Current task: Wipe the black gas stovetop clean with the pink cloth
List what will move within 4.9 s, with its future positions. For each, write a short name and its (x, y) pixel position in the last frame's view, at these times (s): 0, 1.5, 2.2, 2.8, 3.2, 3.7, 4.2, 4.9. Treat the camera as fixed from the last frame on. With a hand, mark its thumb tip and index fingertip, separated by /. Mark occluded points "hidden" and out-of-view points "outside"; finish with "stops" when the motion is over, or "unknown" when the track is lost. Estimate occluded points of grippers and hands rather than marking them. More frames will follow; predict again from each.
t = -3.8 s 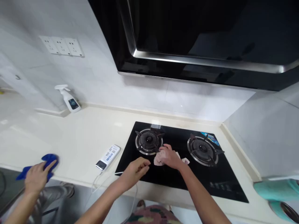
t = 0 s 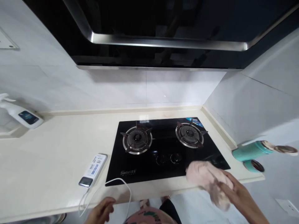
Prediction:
pink cloth: (209, 180) (150, 194) (158, 151) (145, 174) (188, 183) (224, 184) (187, 162) (222, 172)
left hand: (116, 202)/(116, 204) (133, 207)/(136, 199) (135, 213)/(139, 204) (139, 210)/(140, 201) (137, 183)/(138, 175) (131, 175)/(129, 168) stops
right hand: (216, 181)/(214, 171) (151, 192)/(150, 183) (149, 157)/(151, 150) (141, 194)/(140, 181) (198, 194)/(197, 186) (237, 187)/(233, 182) (186, 164)/(188, 157) (225, 173)/(228, 170)

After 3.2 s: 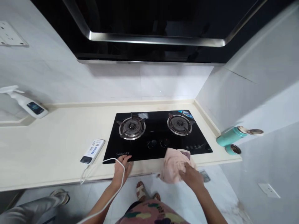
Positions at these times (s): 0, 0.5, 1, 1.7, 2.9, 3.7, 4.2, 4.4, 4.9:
pink cloth: (175, 165) (202, 162) (175, 147) (205, 156) (116, 168) (123, 169) (167, 166) (137, 170) (107, 147)
left hand: (129, 163)/(131, 157) (124, 157)/(123, 152) (124, 158)/(123, 153) (125, 158)/(124, 153) (100, 182)/(95, 172) (105, 171)/(100, 162) (113, 170)/(114, 162) (121, 175)/(124, 165) (109, 147)/(108, 143)
right hand: (181, 172)/(183, 167) (211, 163)/(210, 161) (173, 149)/(177, 144) (207, 156)/(211, 154) (120, 171)/(117, 163) (129, 181)/(126, 169) (165, 166)/(168, 163) (138, 168)/(140, 162) (153, 164)/(150, 160)

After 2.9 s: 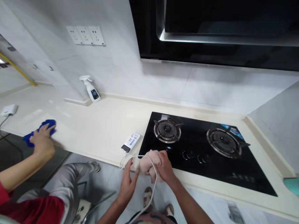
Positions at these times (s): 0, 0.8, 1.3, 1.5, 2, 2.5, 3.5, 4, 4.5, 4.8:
pink cloth: (150, 164) (154, 167) (203, 183) (171, 174) (144, 140) (145, 138) (157, 154) (180, 175) (243, 221) (244, 182)
left hand: (136, 171)/(131, 160) (140, 162)/(136, 152) (146, 164)/(147, 156) (155, 173)/(156, 163) (146, 141)/(144, 136) (150, 142)/(148, 133) (146, 163)/(146, 155) (149, 162)/(151, 158) (149, 159)/(152, 158) (154, 151)/(157, 148)
right hand: (153, 168)/(150, 159) (158, 181)/(156, 168) (201, 182)/(204, 179) (174, 173)/(174, 167) (187, 174)/(183, 168) (196, 178)/(194, 177) (152, 166)/(152, 156) (180, 180)/(181, 175) (255, 219)/(249, 202) (252, 180)/(249, 172)

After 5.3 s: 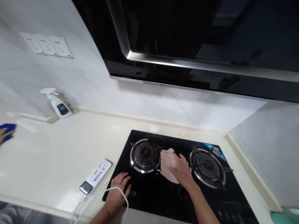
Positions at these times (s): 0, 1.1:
pink cloth: (170, 165) (136, 132)
left hand: (128, 185)/(131, 178) (124, 192)/(128, 184)
right hand: (171, 168)/(172, 156) (132, 133)/(130, 131)

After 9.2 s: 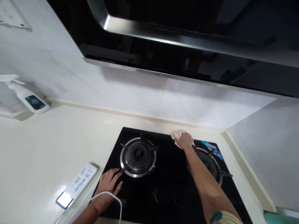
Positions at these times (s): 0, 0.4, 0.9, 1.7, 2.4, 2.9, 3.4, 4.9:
pink cloth: (178, 138) (164, 150) (167, 140) (166, 146) (170, 176) (178, 177) (193, 189) hidden
right hand: (176, 137)/(183, 132) (164, 156)/(165, 147) (166, 140)/(165, 131) (162, 145)/(161, 140) (171, 183)/(165, 171) (179, 176)/(174, 168) (194, 187)/(190, 178) unknown

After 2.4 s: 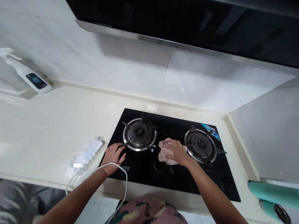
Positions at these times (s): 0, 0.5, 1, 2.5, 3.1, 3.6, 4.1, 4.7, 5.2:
pink cloth: (168, 152) (174, 152) (187, 162) hidden (221, 215) (189, 181) (188, 185) outside (226, 169)
right hand: (168, 157)/(163, 148) (176, 152)/(172, 146) (188, 161)/(186, 154) unknown

